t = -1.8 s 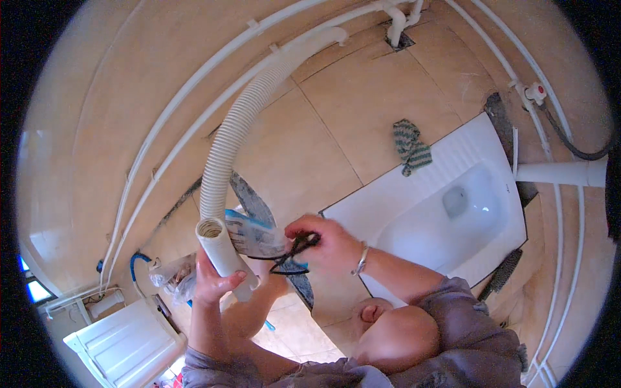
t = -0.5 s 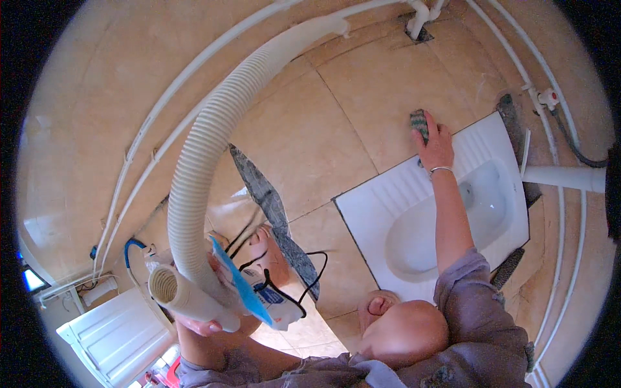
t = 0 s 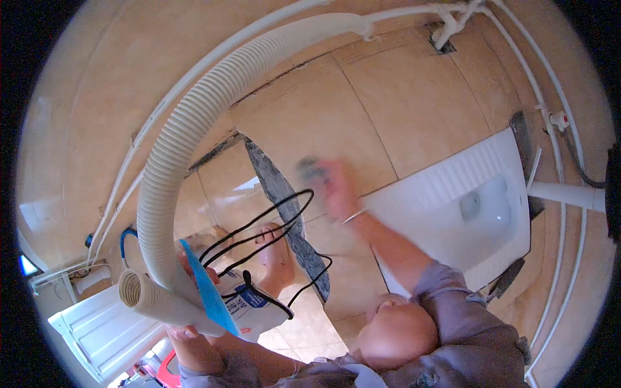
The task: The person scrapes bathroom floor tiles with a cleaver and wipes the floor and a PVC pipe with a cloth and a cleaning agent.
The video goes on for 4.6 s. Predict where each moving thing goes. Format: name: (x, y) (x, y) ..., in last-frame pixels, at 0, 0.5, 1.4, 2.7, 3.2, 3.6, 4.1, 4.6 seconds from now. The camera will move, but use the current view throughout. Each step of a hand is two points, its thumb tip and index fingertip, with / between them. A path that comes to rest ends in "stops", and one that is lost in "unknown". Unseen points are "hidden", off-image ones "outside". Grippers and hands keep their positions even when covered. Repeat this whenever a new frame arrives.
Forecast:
white corrugated drain hose: (182, 131) (158, 110) (254, 111) (382, 62) (400, 57) stops
blue and white packet: (233, 299) (229, 312) (251, 297) (293, 98) (293, 107) stops
black cord: (267, 228) (238, 244) (259, 219) (328, 157) stops
green striped cloth: (311, 173) (255, 170) (419, 88) (484, 122) (491, 119) (471, 198) hidden (608, 221)
left hand: (207, 334)/(175, 254) (197, 312)/(183, 253) (215, 286)/(211, 235) (320, 101)/(309, 69) (403, 155)/(403, 129) (386, 173)/(389, 149) (359, 183)/(364, 156) (359, 185)/(359, 155)
right hand: (330, 175)/(331, 159) (278, 163)/(277, 156) (405, 101)/(407, 97) (460, 137)/(472, 123) (460, 123)/(468, 116) (457, 188)/(455, 180) (603, 227)/(609, 229) (593, 183)/(603, 205)

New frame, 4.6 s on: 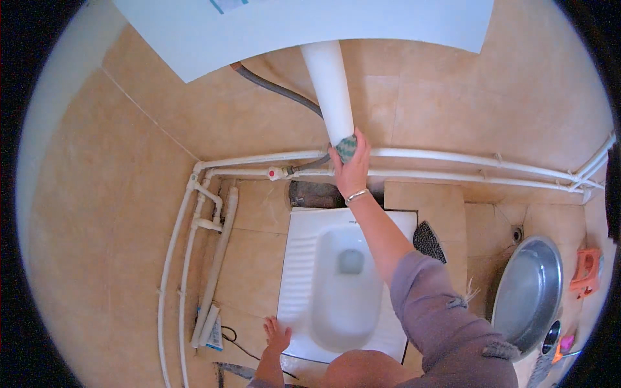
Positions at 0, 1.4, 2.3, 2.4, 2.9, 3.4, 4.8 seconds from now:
green striped cloth: (346, 148) (350, 171) (355, 193) (361, 202) (349, 192) (318, 191) (371, 200)
left hand: (289, 332)/(271, 319) (288, 336)/(267, 322) (287, 333)/(272, 318) (306, 314)/(295, 297) (347, 249)/(341, 231) (342, 265)/(337, 256) (318, 318)/(318, 314)
right hand: (328, 148)/(356, 128) (341, 173)/(362, 161) (359, 186)/(355, 187) (362, 188)/(359, 189) (350, 181)/(345, 184) (337, 182)/(331, 185) (368, 191)/(367, 193)

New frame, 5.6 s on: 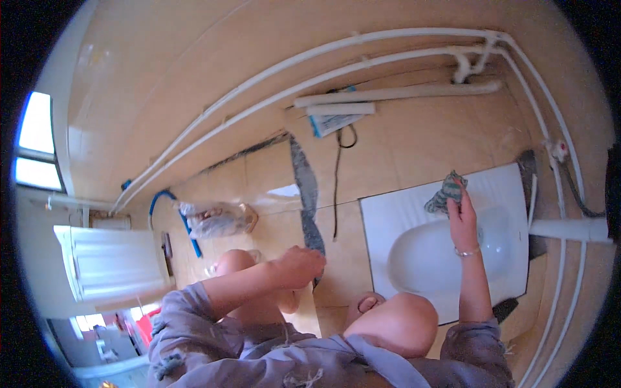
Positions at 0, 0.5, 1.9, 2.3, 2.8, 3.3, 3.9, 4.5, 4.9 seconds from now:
green striped cloth: (446, 194) (388, 216) (245, 324) (271, 343) (271, 332) (272, 318) (289, 332) (290, 345) (293, 347)
clear plastic bag of trash: (217, 219) (217, 219) (221, 195) (350, 131) (385, 130) stops
white cleaner bottle with orange cap: hidden (238, 258) (238, 258) (238, 258) (238, 258) (238, 258) (238, 258) (246, 247) (306, 184)
left hand: (316, 278)/(317, 270) (310, 260)/(313, 259) (219, 227)/(228, 223) (351, 171)/(354, 166) (381, 161)/(387, 176) (233, 287)/(233, 287) (235, 277)/(233, 259) (237, 254)/(232, 244) (294, 203)/(290, 185)
right hand: (452, 200)/(456, 181) (386, 219)/(382, 212) (236, 323)/(257, 329) (259, 332)/(272, 332) (263, 326)/(272, 323) (270, 310)/(291, 302) (287, 327)/(301, 318) (288, 341)/(300, 336) (291, 343)/(304, 338)

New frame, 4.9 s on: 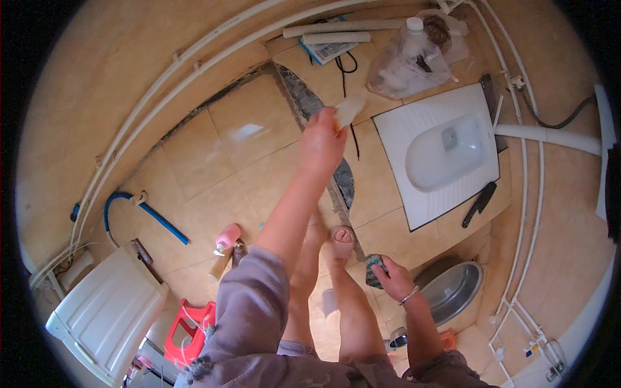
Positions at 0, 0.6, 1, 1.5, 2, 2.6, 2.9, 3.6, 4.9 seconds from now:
green striped cloth: (375, 271) (406, 240) (457, 329) outside hidden hidden hidden hidden hidden
white cleaner bottle with orange cap: (347, 111) (384, 125) (404, 367) outside hidden hidden outside hidden hidden
left hand: (342, 131)/(334, 114) (378, 132)/(364, 110) (413, 317)/(412, 247) unknown
right hand: (374, 267)/(376, 258) (413, 249)/(414, 233) (408, 366)/(473, 315) outside unknown

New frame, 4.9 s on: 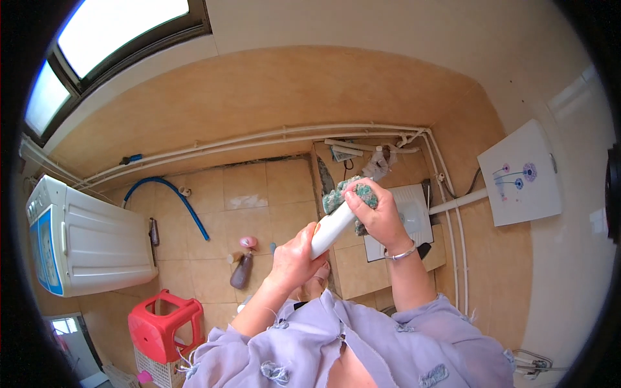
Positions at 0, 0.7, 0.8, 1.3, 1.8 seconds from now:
green striped cloth: (347, 196) (330, 197) (335, 200) (355, 209) (340, 233)
white cleaner bottle with orange cap: (332, 227) (328, 234) (324, 238) (331, 237) (324, 219)
left hand: (326, 253)/(316, 225) (326, 262)/(314, 234) (322, 262)/(312, 235) (326, 268)/(317, 237) (327, 252)/(313, 229)
right hand: (349, 196)/(346, 192) (359, 182)/(337, 179) (341, 203)/(340, 205) (385, 186)/(355, 190) (323, 240)/(344, 218)

